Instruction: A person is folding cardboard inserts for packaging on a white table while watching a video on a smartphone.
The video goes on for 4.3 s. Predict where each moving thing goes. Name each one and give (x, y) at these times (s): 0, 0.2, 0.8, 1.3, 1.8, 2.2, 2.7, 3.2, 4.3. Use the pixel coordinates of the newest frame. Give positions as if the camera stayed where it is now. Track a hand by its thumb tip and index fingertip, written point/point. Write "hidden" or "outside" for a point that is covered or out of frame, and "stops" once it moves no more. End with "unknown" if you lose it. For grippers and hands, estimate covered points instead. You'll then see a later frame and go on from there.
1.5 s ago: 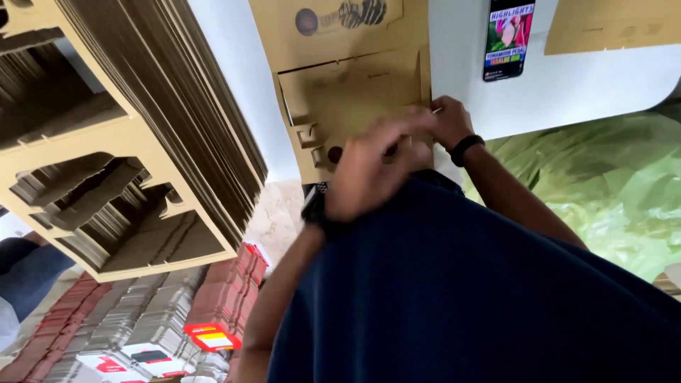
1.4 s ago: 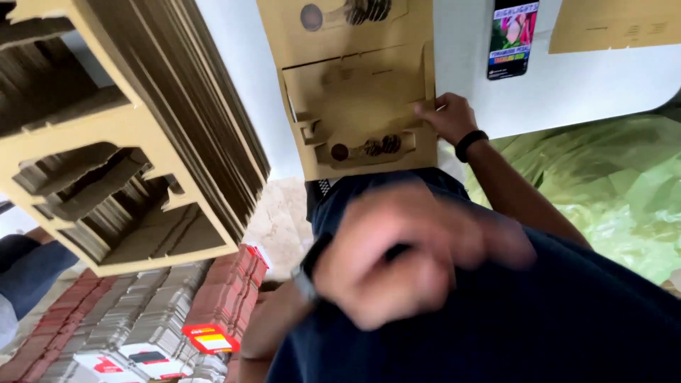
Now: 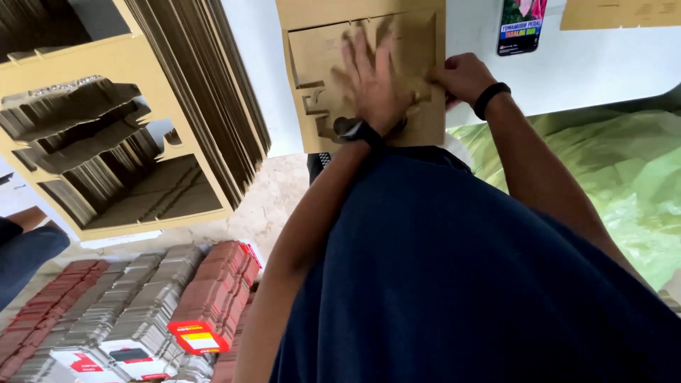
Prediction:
cardboard sheet outer frame: (364, 27) (358, 23) (355, 18) (348, 18) (352, 10) (352, 17) (356, 14) (358, 13) (363, 17)
left hand: (417, 86)/(387, 30) (426, 93)/(378, 22) (417, 75)/(378, 19) (414, 70)/(373, 22) (405, 80)/(374, 21) (410, 84)/(374, 24) (416, 85)/(374, 23) (393, 88)/(376, 55) (385, 133)/(384, 117)
right hand: (429, 74)/(436, 82) (416, 72)/(431, 86) (412, 70)/(433, 87) (409, 68)/(432, 84) (431, 55)/(423, 81) (427, 50)/(418, 64) (438, 49)/(438, 69) (436, 39)/(426, 60) (389, 118)/(386, 122)

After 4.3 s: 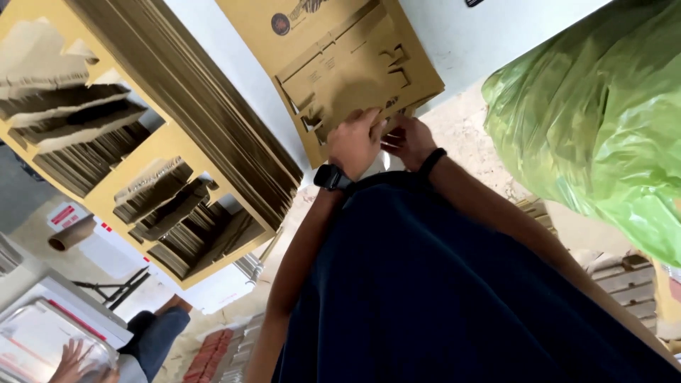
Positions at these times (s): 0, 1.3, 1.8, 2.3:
cardboard sheet outer frame: (325, 40) (310, 14) (313, 20) (315, 23)
left hand: (384, 123)/(379, 111) (381, 118)/(381, 116) (390, 114)/(392, 120) (386, 126)/(391, 129)

